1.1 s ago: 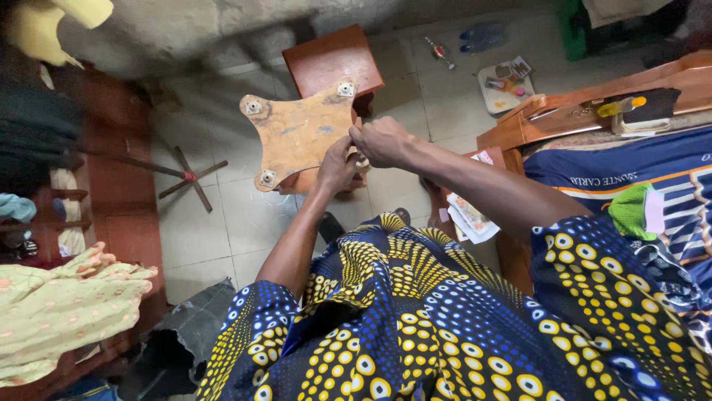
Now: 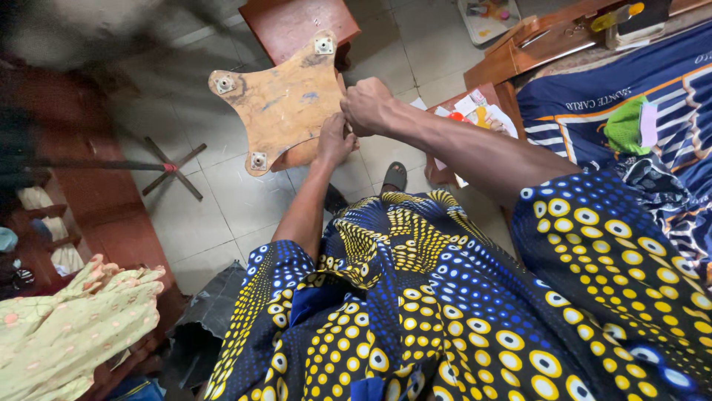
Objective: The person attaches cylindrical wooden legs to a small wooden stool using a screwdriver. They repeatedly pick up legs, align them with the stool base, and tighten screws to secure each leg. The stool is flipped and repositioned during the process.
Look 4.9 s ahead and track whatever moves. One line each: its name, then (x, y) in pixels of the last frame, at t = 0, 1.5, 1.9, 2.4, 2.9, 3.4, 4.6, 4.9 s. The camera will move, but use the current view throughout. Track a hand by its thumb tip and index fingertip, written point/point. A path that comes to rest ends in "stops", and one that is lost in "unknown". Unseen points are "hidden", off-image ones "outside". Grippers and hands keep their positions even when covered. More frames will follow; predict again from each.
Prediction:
small wooden stool: (280, 107) (284, 101) (278, 98) (274, 102) (260, 101) (273, 100) (286, 123) (286, 123)
black-handled screwdriver: hidden hidden (359, 87) (367, 104) (283, 124) (280, 92) (284, 127) (284, 127)
cylindrical wooden leg: hidden hidden (346, 116) (343, 116) (331, 116) (347, 121) (344, 143) (344, 143)
left hand: (352, 137)/(349, 118) (356, 130)/(351, 116) (335, 128)/(329, 109) (344, 133)/(330, 117) (281, 159)/(270, 154) (258, 148)/(253, 140) (425, 197)/(436, 190) (481, 206)/(482, 202)
right hand: (360, 122)/(363, 117) (356, 122)/(361, 114) (376, 94)/(384, 90) (381, 112)/(375, 105) (278, 130)/(286, 125) (273, 108)/(284, 99) (440, 202)/(439, 202) (485, 208)/(486, 214)

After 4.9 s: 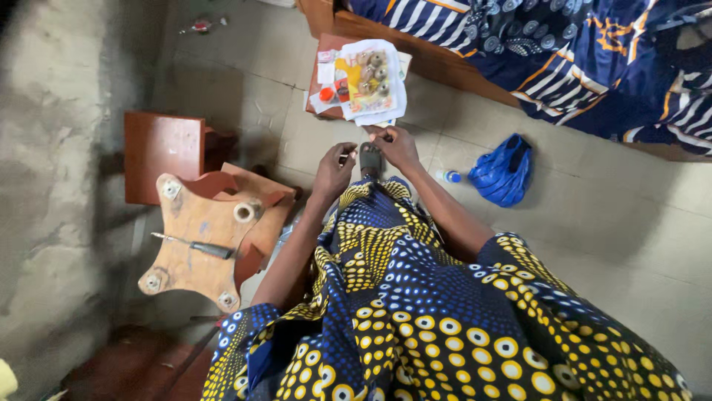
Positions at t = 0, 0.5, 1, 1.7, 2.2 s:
cylindrical wooden leg: (382, 90) (382, 90) (365, 79) (386, 118) (381, 99)
cylindrical wooden leg: (365, 89) (365, 89) (365, 89) (340, 70) (344, 82)
left hand: (353, 154)/(354, 147) (359, 109)/(357, 105) (350, 91)/(346, 85) (347, 69)/(337, 64) (348, 78)/(344, 76)
right hand: (373, 138)/(381, 139) (370, 79)/(385, 65) (363, 73)/(375, 64) (382, 103)/(393, 101) (377, 88)/(384, 71)

